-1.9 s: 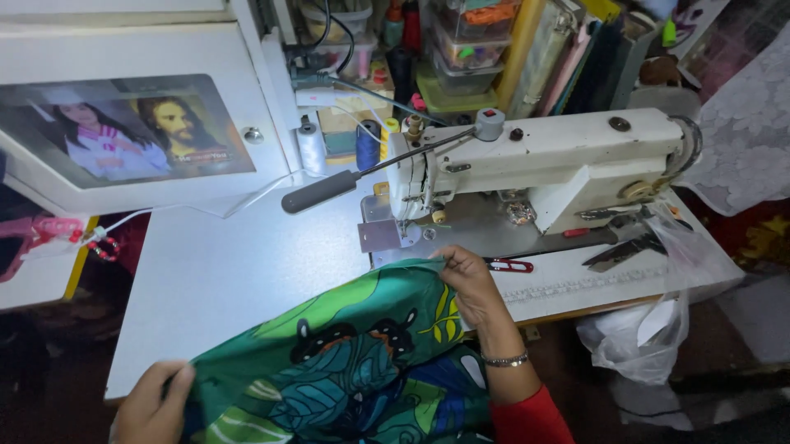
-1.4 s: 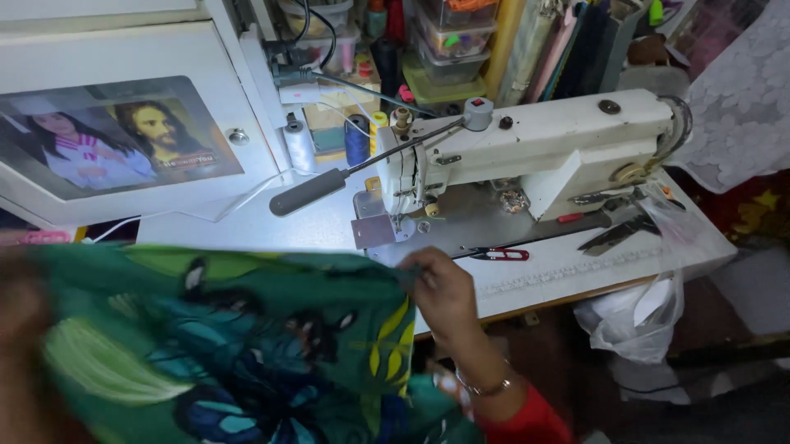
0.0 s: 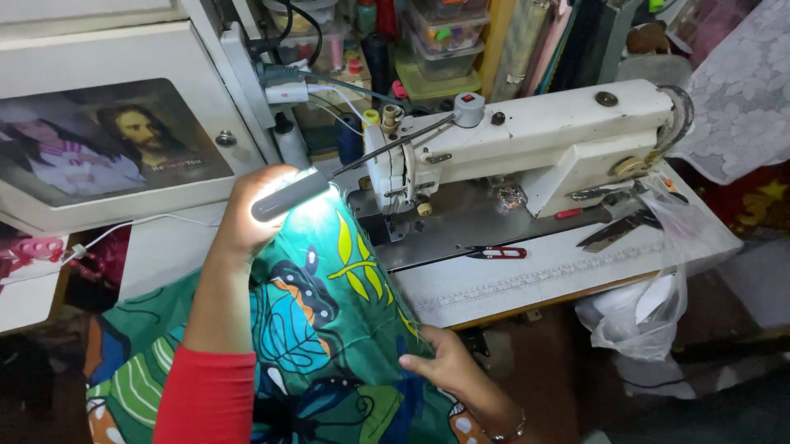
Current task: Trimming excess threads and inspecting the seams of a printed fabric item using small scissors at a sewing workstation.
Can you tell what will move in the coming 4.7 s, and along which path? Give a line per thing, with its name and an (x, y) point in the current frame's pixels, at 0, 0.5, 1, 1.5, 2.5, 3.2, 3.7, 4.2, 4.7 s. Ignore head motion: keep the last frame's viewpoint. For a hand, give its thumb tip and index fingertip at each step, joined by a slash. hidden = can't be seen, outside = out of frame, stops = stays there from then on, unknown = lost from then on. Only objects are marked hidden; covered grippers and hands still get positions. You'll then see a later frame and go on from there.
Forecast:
green butterfly-print fabric: (302, 345) (308, 344) (312, 354) (321, 350) (284, 341) (279, 348) (279, 348) (272, 345) (279, 331)
left hand: (288, 199)/(299, 174) (347, 205)/(350, 206) (341, 208)/(338, 202) (353, 206)/(347, 203) (384, 234)/(386, 238) (389, 243)/(385, 244) (389, 245)/(386, 243) (389, 245)/(382, 233) (393, 247)/(383, 227)
right hand: (399, 358)/(396, 338) (429, 353)/(417, 337) (437, 356)/(456, 367) (450, 358)/(476, 370) (438, 395)/(431, 379) (438, 398)/(455, 408) (435, 403)/(416, 393) (426, 406)/(419, 409) (397, 255)/(401, 237)

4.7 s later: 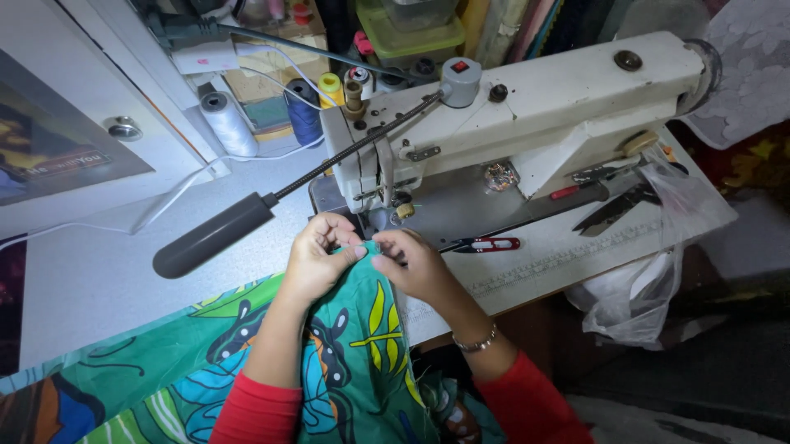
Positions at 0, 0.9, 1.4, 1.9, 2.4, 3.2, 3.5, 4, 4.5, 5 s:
green butterfly-print fabric: (235, 370) (236, 372) (222, 364) (226, 353) (242, 340) (248, 342) (258, 336) (266, 371) (256, 412) (270, 405)
left hand: (367, 250)/(354, 227) (357, 233)/(354, 235) (353, 231)/(352, 234) (349, 226)/(347, 231) (351, 223)/(342, 232) (351, 222)/(343, 230) (350, 221)/(338, 231) (332, 218)/(333, 203) (100, 367)/(89, 344) (87, 350)/(89, 343)
right hand: (373, 261)/(375, 238) (373, 236)/(377, 225) (372, 239)/(370, 227) (485, 192)/(483, 188) (718, 17)/(698, 50) (713, 103)/(695, 112) (698, 115)/(684, 116) (434, 407)/(437, 402) (428, 428)/(414, 415) (447, 423)/(429, 397)

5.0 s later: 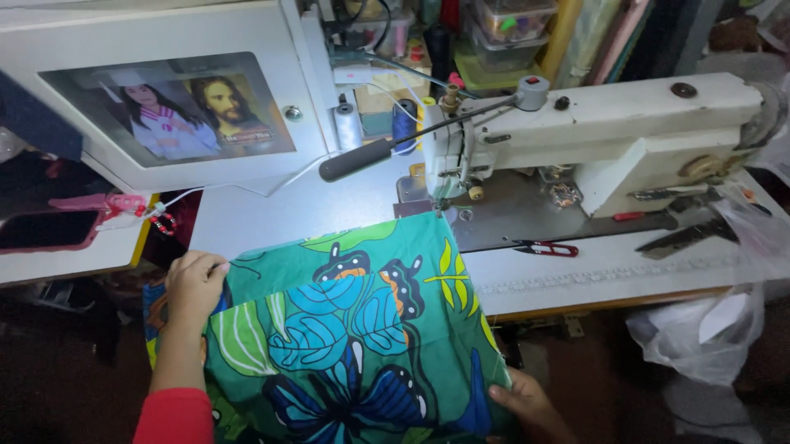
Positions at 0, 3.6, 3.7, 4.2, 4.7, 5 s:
green butterfly-print fabric: (339, 339) (328, 337) (328, 339) (339, 338) (337, 343) (320, 343)
left hand: (224, 266)/(226, 262) (248, 283)/(230, 255) (234, 277)/(219, 251) (167, 282)/(149, 280) (254, 294)/(256, 293) (227, 289)/(234, 295)
right hand: (488, 391)/(474, 372) (494, 386)/(493, 363) (491, 386)/(487, 362) (489, 386)/(486, 372) (489, 381)/(493, 369) (531, 307)/(534, 306)

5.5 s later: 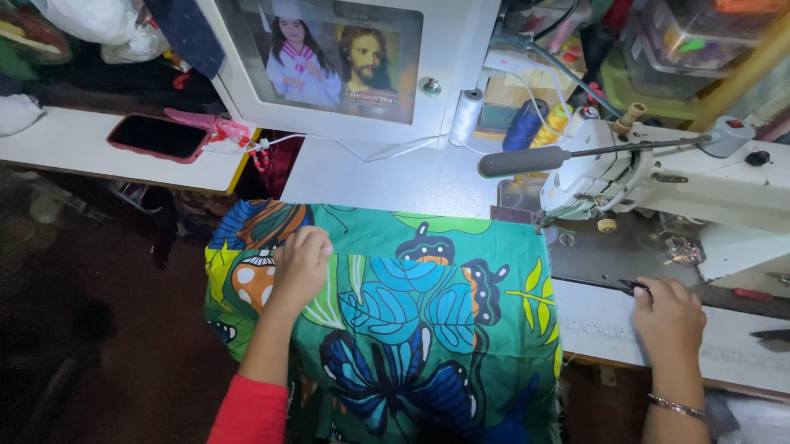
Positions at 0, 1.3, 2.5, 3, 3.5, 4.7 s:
green butterfly-print fabric: (389, 323) (377, 326) (381, 297) (502, 293) (502, 293) (454, 268)
red thread snips: (642, 290) (372, 282) (356, 234) outside outside (639, 307)
right hand: (643, 292)/(639, 280) (373, 289)/(367, 267) (356, 240)/(364, 240) outside outside (763, 289)/outside

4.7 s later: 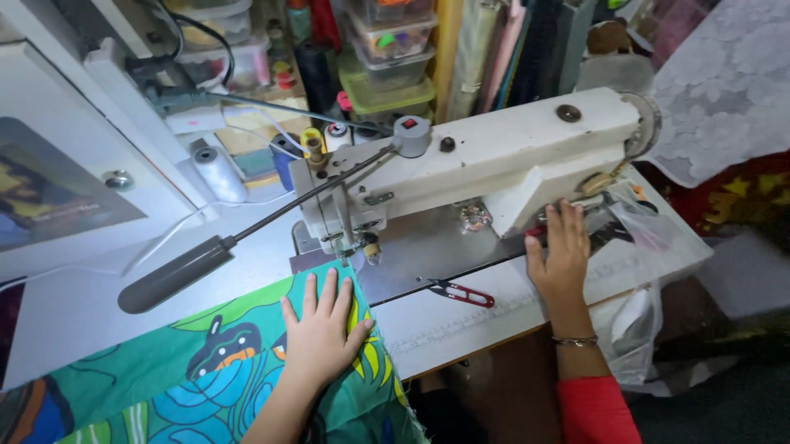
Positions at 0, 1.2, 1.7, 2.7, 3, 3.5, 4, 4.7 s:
green butterfly-print fabric: (235, 376) (221, 399) (216, 408) (216, 407) (223, 401) (186, 415) outside outside
left hand: (371, 320)/(347, 279) (367, 322)/(350, 282) (368, 325)/(351, 283) (367, 314)/(346, 274) (201, 365)/(156, 348) (133, 352)/(87, 336) (188, 364)/(161, 337) outside
right hand: (532, 238)/(549, 208) (537, 230)/(544, 217) (536, 237)/(559, 209) (545, 240)/(562, 216) (454, 411)/(448, 380) outside outside outside

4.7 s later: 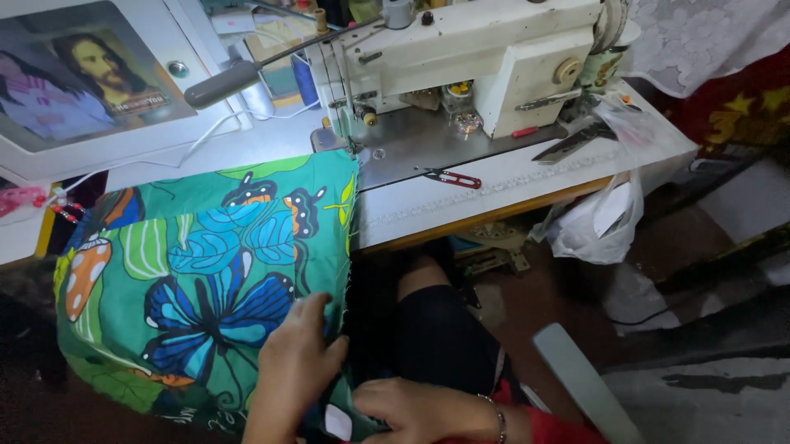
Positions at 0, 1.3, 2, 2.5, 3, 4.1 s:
green butterfly-print fabric: (216, 290) (189, 299) (190, 306) (203, 293) (211, 258) (222, 249)
left hand: (342, 340)/(328, 306) (255, 331)/(235, 311) (256, 330)/(236, 313) (375, 339)/(370, 323) (363, 227)/(361, 199) (361, 211)/(353, 180)
right hand: outside/(370, 426) outside/(239, 424) outside/(257, 407) (372, 321)/(365, 313) (373, 331)/(362, 313) (404, 309)/(377, 286)

